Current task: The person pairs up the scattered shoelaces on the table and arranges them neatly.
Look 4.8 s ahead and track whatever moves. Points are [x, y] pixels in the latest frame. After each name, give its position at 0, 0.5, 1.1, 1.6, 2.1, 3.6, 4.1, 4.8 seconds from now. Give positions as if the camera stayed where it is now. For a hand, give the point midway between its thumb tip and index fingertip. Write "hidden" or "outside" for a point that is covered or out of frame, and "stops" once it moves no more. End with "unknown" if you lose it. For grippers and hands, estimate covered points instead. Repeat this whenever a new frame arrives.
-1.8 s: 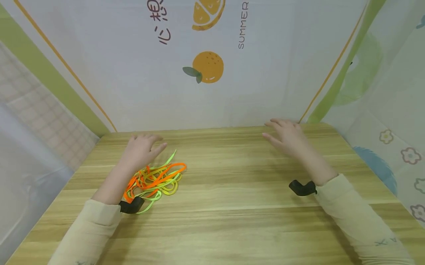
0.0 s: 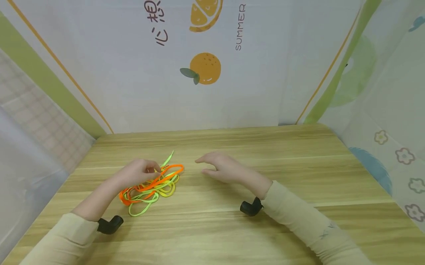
orange shoelace: [165, 177] [165, 177] [168, 177] [170, 177] [172, 178] [176, 173] [181, 168] [191, 165]
left hand: [157, 176] [158, 183] [158, 186] [159, 188] [158, 187] [149, 178] [145, 174] [138, 172]
right hand: [195, 168] [187, 170] [179, 175] [175, 176] [176, 176] [192, 175] [203, 170] [219, 167]

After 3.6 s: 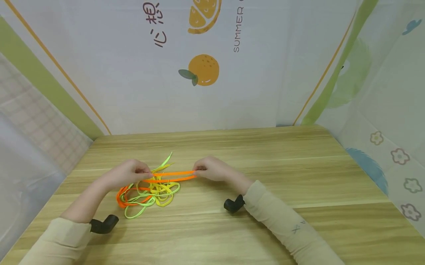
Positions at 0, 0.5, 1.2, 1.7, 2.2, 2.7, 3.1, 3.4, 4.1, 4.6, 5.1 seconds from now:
orange shoelace: [175, 174] [180, 169] [190, 166] [196, 163] [203, 160] [207, 158] [208, 157] [210, 154] [212, 150] [215, 149] [216, 147]
left hand: [147, 180] [143, 176] [137, 173] [134, 172] [134, 169] [135, 169] [135, 167] [135, 164] [133, 158] [134, 155] [135, 153]
right hand: [191, 176] [201, 171] [217, 168] [229, 165] [244, 159] [252, 157] [259, 153] [268, 149] [284, 145] [290, 143] [291, 142]

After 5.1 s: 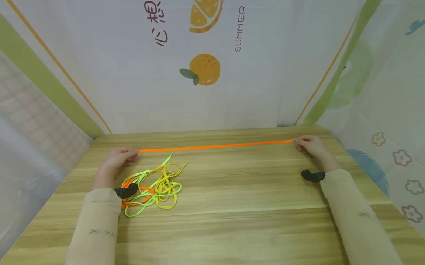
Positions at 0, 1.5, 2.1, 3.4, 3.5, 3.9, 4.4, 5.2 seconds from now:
left hand: [135, 152] [141, 151] [140, 151] [141, 155] [140, 156] [140, 157] [136, 157] [128, 167]
right hand: [292, 142] [292, 142] [292, 143] [291, 139] [290, 139] [290, 139] [280, 135] [252, 139]

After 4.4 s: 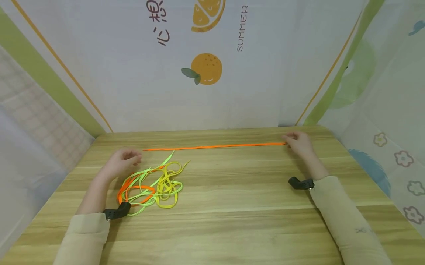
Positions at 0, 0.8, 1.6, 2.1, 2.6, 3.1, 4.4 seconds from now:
left hand: [138, 156] [129, 166] [119, 186] [121, 188] [126, 193] [133, 195] [136, 204]
right hand: [281, 135] [254, 139] [213, 156] [186, 168] [166, 183] [157, 191] [147, 198]

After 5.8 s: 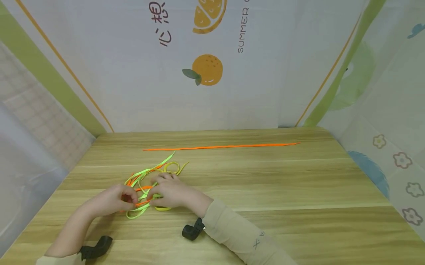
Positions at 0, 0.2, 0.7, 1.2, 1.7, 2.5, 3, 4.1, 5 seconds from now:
orange shoelace: [142, 203] [142, 203] [139, 203] [138, 204] [145, 201] [156, 193] [163, 192] [174, 188] [192, 181]
left hand: [131, 208] [131, 208] [129, 205] [123, 206] [118, 205] [113, 202] [110, 200] [106, 196] [105, 188]
right hand: [144, 204] [146, 206] [146, 204] [151, 203] [162, 197] [179, 188] [188, 185] [209, 180] [230, 175]

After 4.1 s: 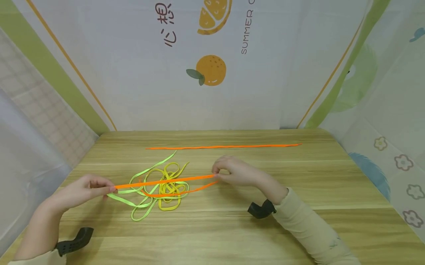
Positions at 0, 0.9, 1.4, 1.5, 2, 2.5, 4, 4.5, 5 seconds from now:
orange shoelace: [186, 180] [200, 174] [203, 173] [203, 173] [206, 170] [207, 169] [208, 157] [213, 154] [218, 148]
left hand: [110, 193] [108, 185] [111, 187] [110, 186] [108, 182] [105, 179] [109, 164] [117, 159] [127, 151]
right hand: [211, 178] [232, 174] [243, 171] [246, 171] [257, 168] [268, 167] [299, 156] [303, 153] [306, 149]

